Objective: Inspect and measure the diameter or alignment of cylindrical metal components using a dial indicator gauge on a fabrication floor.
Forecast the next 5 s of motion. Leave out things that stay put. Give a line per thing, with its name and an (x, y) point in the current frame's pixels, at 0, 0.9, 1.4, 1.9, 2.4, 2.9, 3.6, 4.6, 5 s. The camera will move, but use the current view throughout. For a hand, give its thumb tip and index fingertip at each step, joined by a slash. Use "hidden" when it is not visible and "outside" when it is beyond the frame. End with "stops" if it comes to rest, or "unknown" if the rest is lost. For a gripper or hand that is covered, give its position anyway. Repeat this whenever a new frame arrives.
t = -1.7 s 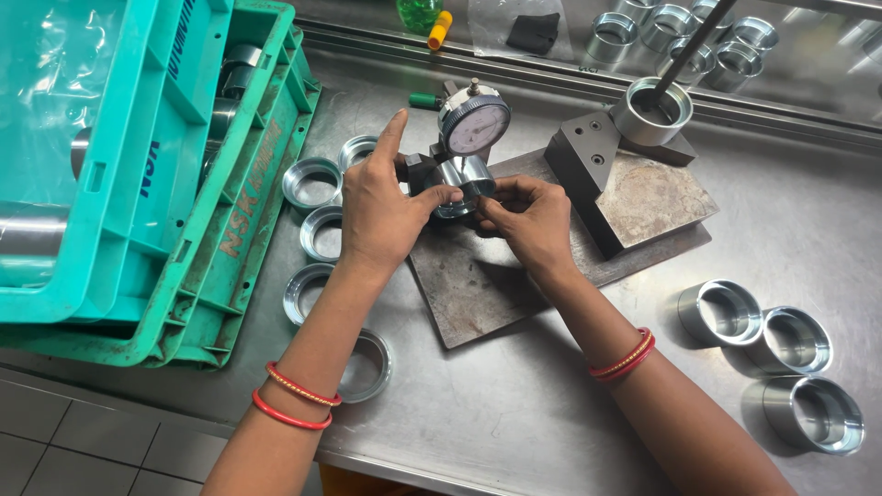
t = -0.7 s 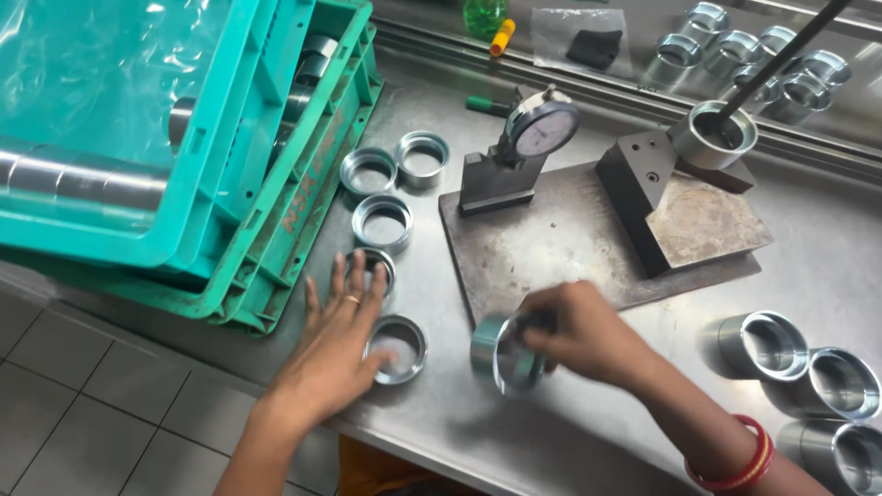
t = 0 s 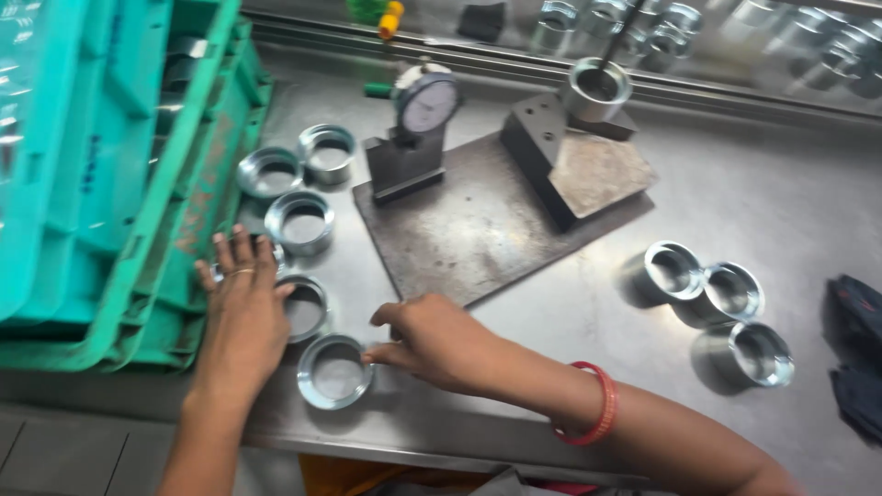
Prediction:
shiny steel ring: (335, 372) (310, 346) stops
shiny steel ring: (666, 273) (483, 290) (397, 188) (394, 169) (409, 160) (416, 157) (419, 154) (363, 312) (315, 284)
shiny steel ring: (298, 307) (288, 300) (288, 300) (288, 300) (288, 300) (288, 300) (288, 300) (288, 300) (243, 319)
left hand: (288, 283)/(264, 237) (435, 313)/(451, 259) (373, 215)/(364, 173) (372, 193)/(356, 149) (400, 180)/(357, 101) (408, 171)/(357, 95) (417, 169)/(357, 95) (295, 351)/(266, 331) (287, 338)/(261, 329)
right hand: (376, 354)/(386, 322) (506, 325)/(489, 287) (418, 194)/(410, 165) (414, 175)/(416, 170) (429, 169)/(425, 172) (431, 178)/(425, 175) (441, 169)/(440, 163) (386, 292)/(391, 287) (338, 270)/(346, 256)

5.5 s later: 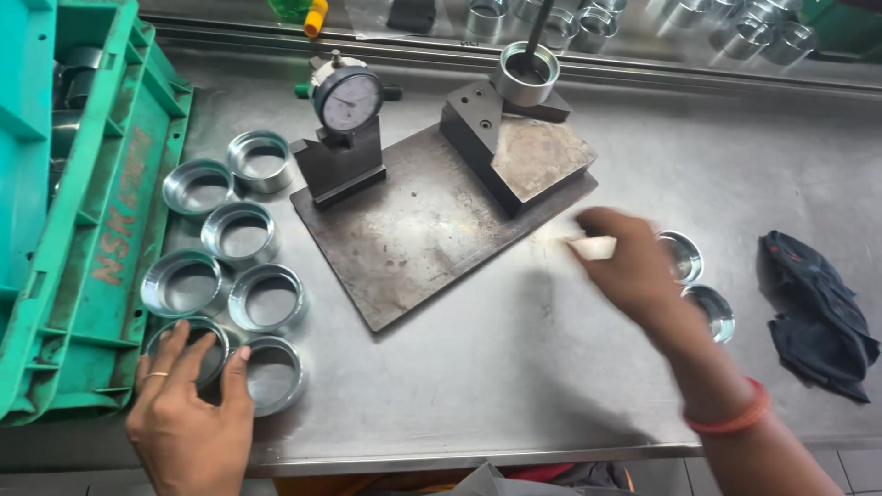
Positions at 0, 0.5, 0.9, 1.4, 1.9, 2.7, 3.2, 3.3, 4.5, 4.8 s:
shiny steel ring: (677, 259) (549, 309) (401, 255) (325, 179) (335, 169) (348, 161) (350, 159) (351, 159) (353, 154) (397, 287)
left hand: (242, 355)/(211, 340) (415, 321)/(408, 281) (377, 301)/(374, 260) (295, 206)/(278, 163) (317, 194)/(268, 120) (344, 171)/(275, 95) (347, 167)/(281, 95) (348, 167)/(279, 95) (347, 164)/(267, 95) (280, 255)/(229, 212)
right hand: (559, 251)/(560, 227) (545, 340)/(547, 319) (418, 262)/(398, 226) (345, 176)/(347, 169) (353, 172)/(355, 171) (373, 165)/(372, 158) (375, 166)/(373, 158) (374, 164)/(373, 156) (372, 145)/(370, 131) (407, 259)/(407, 250)

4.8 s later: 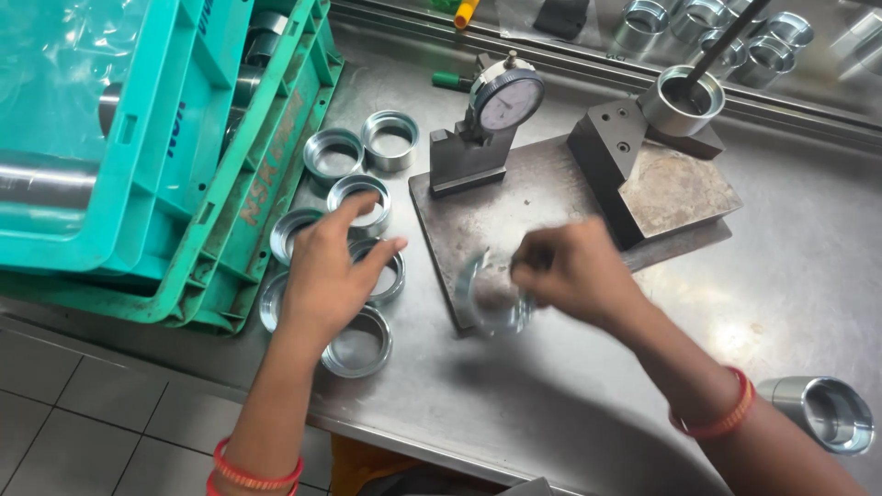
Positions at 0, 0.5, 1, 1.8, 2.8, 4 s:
shiny steel ring: (493, 292) (442, 376) (433, 380) stops
shiny steel ring: (823, 413) (823, 413) (814, 424) (469, 221) (470, 159) (487, 156)
left hand: (405, 239)/(369, 188) (418, 388)/(391, 281) (432, 360)/(410, 284) (438, 243)/(446, 207) (457, 190)/(438, 108) (478, 178)/(436, 92)
right hand: (517, 270)/(518, 261) (458, 369)/(471, 359) (781, 438)/(824, 428) (490, 239)/(485, 196) (491, 171)/(489, 167) (509, 161)/(510, 150)

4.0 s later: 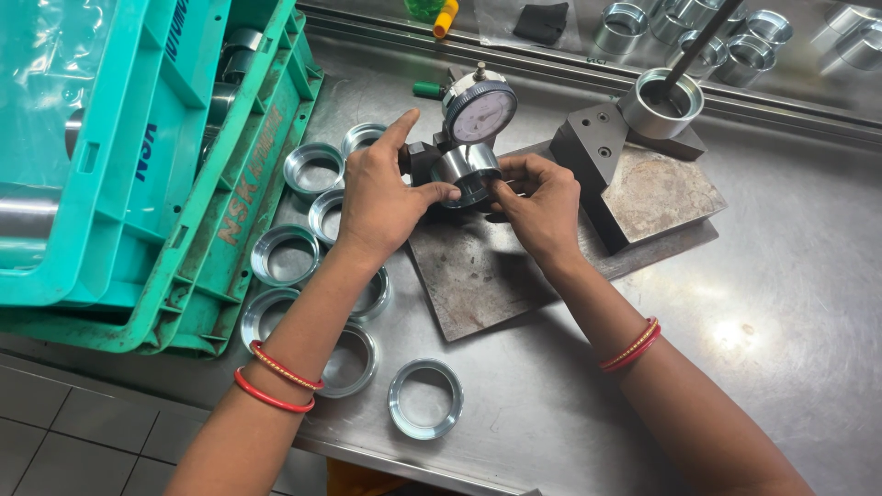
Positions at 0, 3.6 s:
shiny steel ring: (343, 361) (318, 349)
left hand: (458, 199)/(413, 114) (324, 414)/(346, 352)
right hand: (491, 179)/(492, 167) (567, 383)/(577, 381)

